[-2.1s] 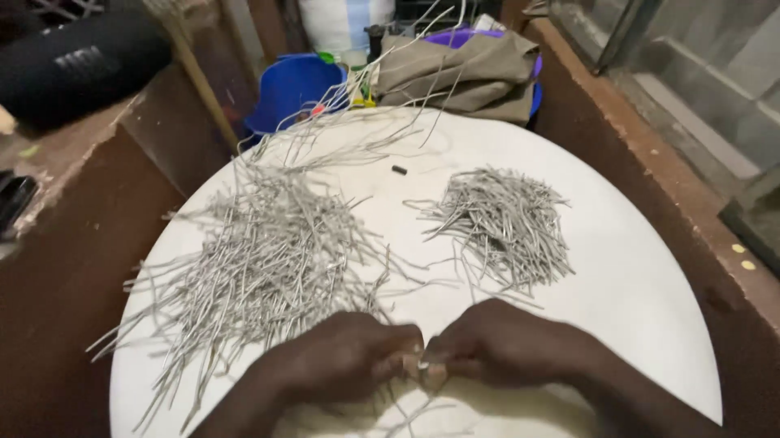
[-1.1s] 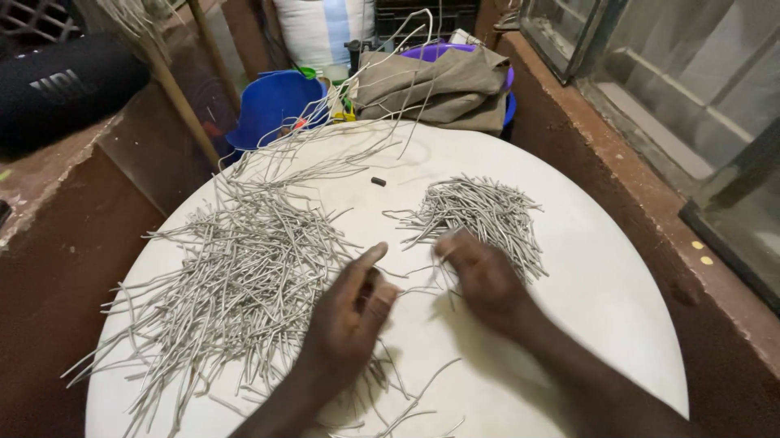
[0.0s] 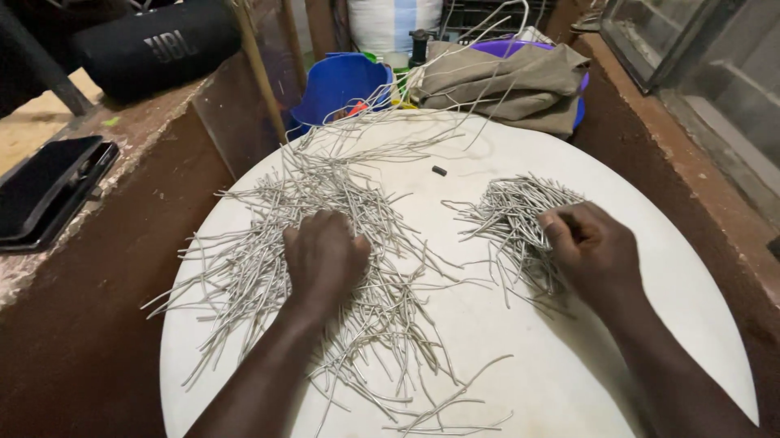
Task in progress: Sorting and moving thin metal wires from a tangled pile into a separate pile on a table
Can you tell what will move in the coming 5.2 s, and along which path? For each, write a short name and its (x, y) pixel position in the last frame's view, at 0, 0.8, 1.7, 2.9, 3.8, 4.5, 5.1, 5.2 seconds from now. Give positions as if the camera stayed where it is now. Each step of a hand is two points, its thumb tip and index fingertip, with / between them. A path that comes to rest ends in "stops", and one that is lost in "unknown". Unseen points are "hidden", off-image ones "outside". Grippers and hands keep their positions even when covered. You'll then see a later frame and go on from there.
thin gray metal wire: hidden (452, 264) (438, 281) (445, 270) (445, 268) (454, 310) (454, 272) (455, 272)
left hand: (362, 241)/(349, 243) (438, 269)/(435, 266) (429, 254)/(434, 226) (429, 266)/(437, 274) (438, 270)/(444, 260) (450, 324)/(443, 320) (447, 293)/(456, 240) (452, 300)/(455, 236)
right hand: (545, 217)/(545, 217) (475, 277)/(469, 274) (449, 284)/(443, 312) (457, 284)/(444, 291) (454, 282)/(446, 296) (477, 315)/(474, 325) (460, 279)/(445, 290) (455, 283)/(442, 288)

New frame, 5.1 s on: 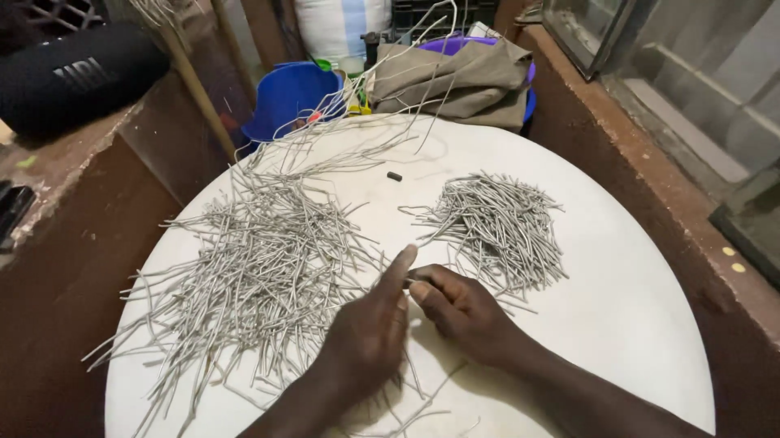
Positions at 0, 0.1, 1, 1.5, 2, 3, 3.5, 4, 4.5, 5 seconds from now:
thin gray metal wire: hidden hidden hidden (339, 223) (398, 258) (411, 280) (418, 288) (418, 283) (403, 267) (403, 279)
left hand: (404, 304)/(409, 248) (411, 310)/(407, 244) (332, 259)/(317, 232) (315, 243)/(317, 223) (361, 260)/(372, 245) (364, 260)/(376, 245) (397, 303)/(404, 298) (402, 290)/(397, 296) (394, 277)/(404, 264) (393, 285)/(402, 283)
right hand: (416, 288)/(403, 300) (411, 292)/(401, 298) (502, 220)/(505, 206) (490, 213)/(494, 208) (433, 265)/(431, 257) (429, 292)/(402, 276) (431, 285)/(447, 326) (440, 275)/(441, 306) (417, 277)/(410, 304) (416, 283)/(413, 308)

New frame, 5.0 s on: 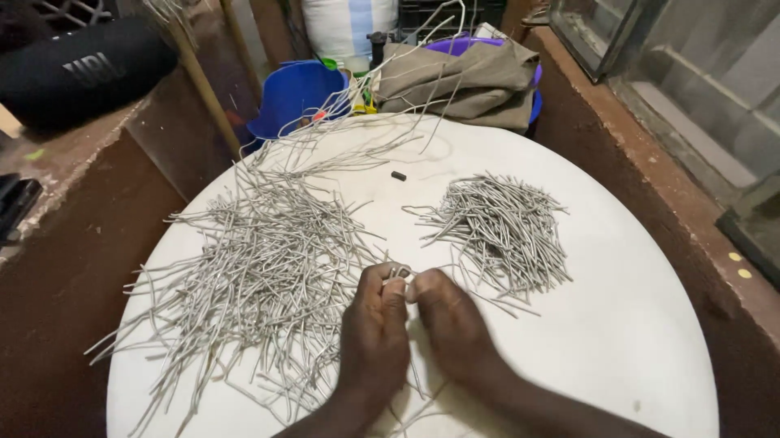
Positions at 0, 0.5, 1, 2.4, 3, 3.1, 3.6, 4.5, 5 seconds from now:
thin gray metal wire: (406, 277) (423, 291) (415, 296) (424, 298) (420, 284) (429, 280) (541, 190) hidden hidden
left hand: (396, 283)/(405, 281) (400, 319)/(413, 296) (390, 321)/(401, 303) (403, 315)/(412, 313) (413, 285)/(432, 274) (423, 290)/(444, 274) (262, 216)/(265, 208) (238, 265)/(243, 272) (262, 257)/(269, 243)
right hand: (419, 282)/(415, 307) (435, 305)/(437, 314) (428, 312)/(441, 317) (436, 303)/(420, 302) (413, 297)/(394, 289) (415, 293)/(394, 309) (528, 203)/(542, 217) (498, 217)/(498, 209) (480, 223)/(477, 220)

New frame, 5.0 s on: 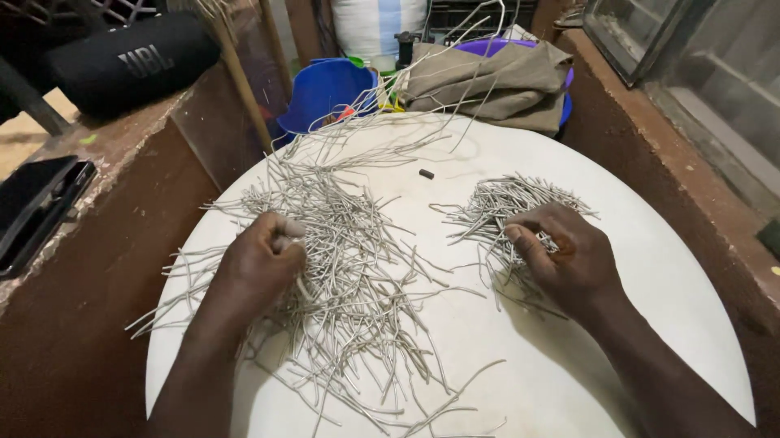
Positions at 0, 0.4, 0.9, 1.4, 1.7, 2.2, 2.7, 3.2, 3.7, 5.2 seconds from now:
long gray metal wire: (296, 270) (368, 298) (420, 299) (431, 279) (432, 269) (414, 259) (427, 279) (426, 274) (441, 310) (421, 289)
left hand: (293, 252)/(300, 239) (360, 318)/(370, 303) (392, 310)/(400, 305) (405, 298)/(401, 300) (396, 283)/(400, 283) (395, 256)/(396, 250) (408, 282)/(419, 280) (402, 263)/(405, 274) (414, 297)/(414, 303) (400, 264)/(401, 273)
right hand: (509, 228)/(507, 225) (456, 285)/(458, 251) (436, 300)/(439, 300) (459, 277)/(460, 269) (459, 277)/(459, 276) (441, 298)/(424, 258) (468, 307)/(437, 282) (447, 288)/(443, 320) (469, 314)/(484, 336) (425, 287)/(418, 330)

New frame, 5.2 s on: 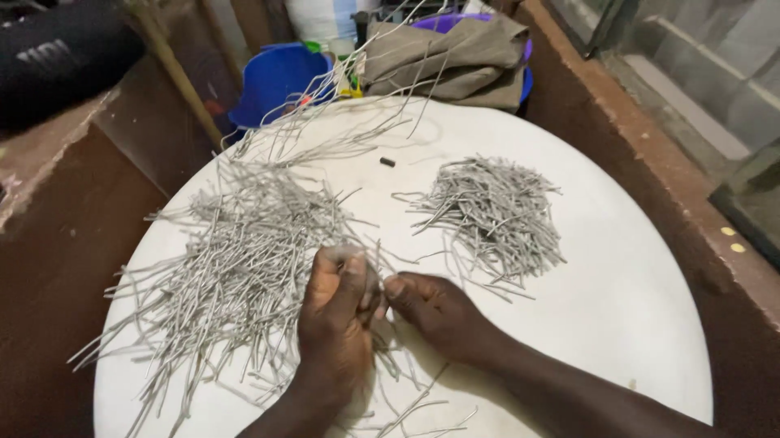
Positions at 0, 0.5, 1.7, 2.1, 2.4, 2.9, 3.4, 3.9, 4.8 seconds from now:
long gray metal wire: (380, 282) (398, 281) (385, 318) (395, 298) (409, 282) (412, 282) (410, 284) (391, 277) (414, 322)
left hand: (357, 259)/(360, 268) (374, 281)/(372, 283) (356, 314)/(344, 315) (304, 245)/(312, 231) (389, 284)/(399, 269) (390, 318)/(387, 297) (384, 294)/(386, 291) (378, 272)/(383, 279) (410, 346)/(387, 332)
right hand: (384, 281)/(382, 325) (419, 284)/(448, 310) (415, 319)/(453, 331) (402, 296)/(401, 319) (418, 290)/(412, 301) (433, 284)/(449, 307) (429, 281)/(451, 311) (396, 283)/(393, 306) (423, 319)/(455, 345)

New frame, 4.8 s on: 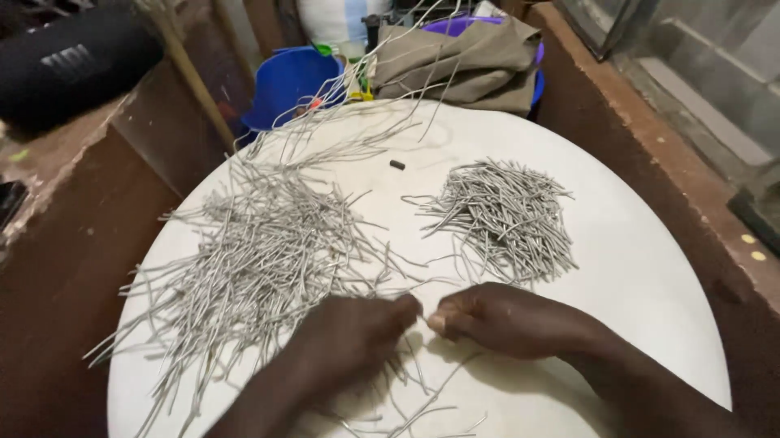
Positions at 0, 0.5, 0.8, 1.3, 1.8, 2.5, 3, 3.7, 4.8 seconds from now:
long gray metal wire: (424, 319) (410, 279) (421, 319) (407, 295) (406, 278) (407, 265) (518, 198) hidden hidden
left hand: (419, 343)/(396, 328) (399, 275)/(408, 287) (403, 341)/(399, 327) (397, 318)/(383, 320) (391, 280)/(403, 283) (407, 276)/(434, 258) (274, 212)/(293, 198) (320, 225)/(331, 214) (399, 288)/(396, 287)
right hand: (433, 316)/(465, 343) (414, 282)/(416, 315) (429, 320)/(462, 332) (417, 301)/(447, 317) (423, 278)/(414, 298) (409, 292)/(401, 310) (515, 189)/(520, 187) (422, 271)/(432, 269) (465, 273)/(469, 274)

